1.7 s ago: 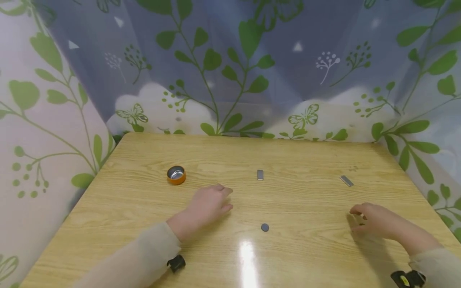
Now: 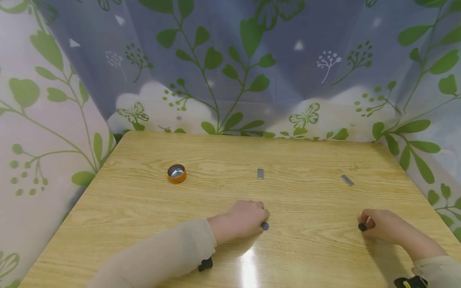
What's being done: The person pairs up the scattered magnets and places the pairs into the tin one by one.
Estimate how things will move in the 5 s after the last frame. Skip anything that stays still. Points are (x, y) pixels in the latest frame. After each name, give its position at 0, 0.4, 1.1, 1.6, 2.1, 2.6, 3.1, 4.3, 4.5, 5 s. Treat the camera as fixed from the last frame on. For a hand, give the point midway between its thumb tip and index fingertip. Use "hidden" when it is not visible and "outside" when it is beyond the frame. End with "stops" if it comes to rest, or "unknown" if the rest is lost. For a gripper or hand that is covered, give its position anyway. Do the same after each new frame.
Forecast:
dark round magnet: (265, 226) (267, 227) (271, 228) (276, 228) (283, 228) (290, 229) (297, 230) (305, 234) stops
dark round magnet: (362, 227) (362, 228) (360, 228) (357, 228) (356, 228) (355, 229) (353, 229) (345, 232) (340, 234) (339, 234)
left hand: (260, 223) (264, 222) (266, 224) (270, 223) (275, 223) (282, 222) (288, 222) (297, 225) stops
right hand: (356, 223) (356, 224) (354, 224) (352, 225) (350, 225) (350, 226) (348, 226) (342, 231) (337, 232) (336, 232)

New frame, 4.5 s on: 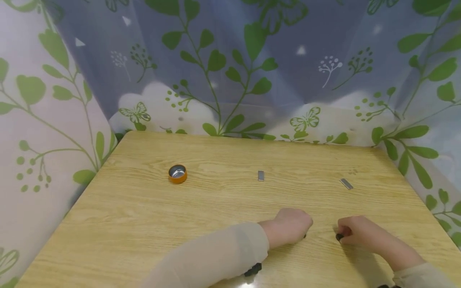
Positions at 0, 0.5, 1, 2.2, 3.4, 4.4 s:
dark round magnet: (305, 236) (307, 236) hidden hidden (325, 231) (326, 230)
dark round magnet: (339, 236) (339, 236) (332, 236) (325, 239) (325, 230) (326, 229)
left hand: (297, 227) (299, 228) (308, 230) (318, 233) (273, 220) (221, 203)
right hand: (337, 234) (336, 235) (329, 235) (318, 235) (318, 229) (319, 228)

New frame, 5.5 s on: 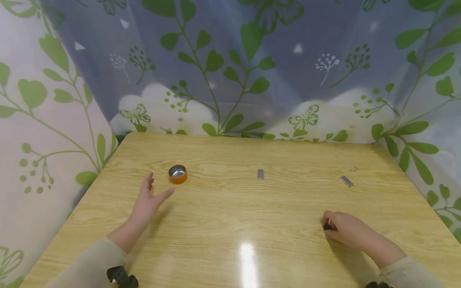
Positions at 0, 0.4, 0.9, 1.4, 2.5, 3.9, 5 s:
dark round magnet: (326, 228) (326, 228) (327, 229) (329, 229) hidden (308, 211) (279, 196)
dark round magnet: (326, 227) (326, 227) (327, 228) (329, 228) hidden (308, 210) (279, 195)
left hand: (166, 178) (168, 180) (175, 171) (179, 172) stops

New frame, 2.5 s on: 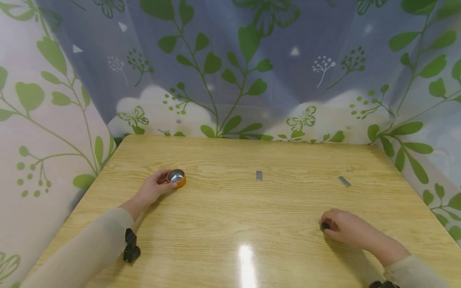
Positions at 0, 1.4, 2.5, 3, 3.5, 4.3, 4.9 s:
dark round magnet: hidden (306, 211) (278, 197) (266, 193) (256, 190) (246, 188) (239, 187)
dark round magnet: hidden (306, 210) (278, 196) (266, 192) (256, 189) (246, 187) (239, 186)

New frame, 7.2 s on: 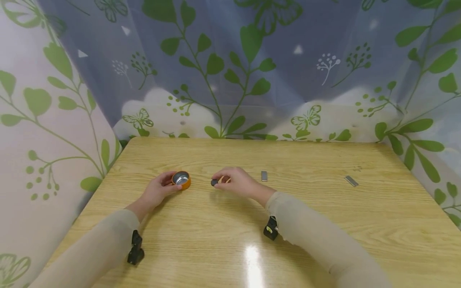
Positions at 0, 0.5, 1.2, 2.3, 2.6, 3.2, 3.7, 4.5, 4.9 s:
dark round magnet: (215, 183) (210, 182) (203, 181) (188, 178) (185, 177) hidden hidden hidden hidden
dark round magnet: (215, 182) (210, 181) (203, 181) (188, 178) (185, 177) hidden hidden hidden hidden
right hand: (215, 181) (211, 180) (204, 179) (189, 176) (187, 176) (183, 175) (185, 178) (199, 177) (216, 179)

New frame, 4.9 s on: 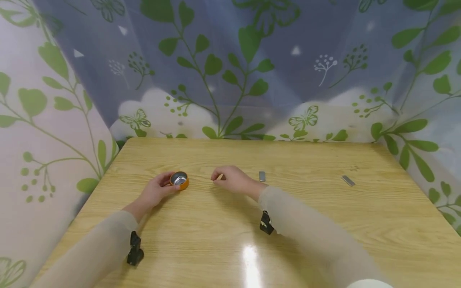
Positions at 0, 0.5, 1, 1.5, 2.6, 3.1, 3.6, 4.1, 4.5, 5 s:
silver rectangular magnet: (262, 176) (262, 176) (262, 176) (262, 176) (262, 176) (262, 176) (262, 176) (265, 180) (267, 181) (269, 183)
silver rectangular magnet: (348, 181) (348, 181) (348, 181) (348, 181) (348, 181) (345, 179) (341, 180) (341, 181) stops
left hand: (181, 178) (181, 177) (179, 175) (177, 169) (219, 173) (245, 178) (259, 175) (264, 179) (267, 178) (268, 179)
right hand: (214, 180) (234, 182) (251, 184) (272, 181) (342, 173) (341, 179) (334, 179) stops

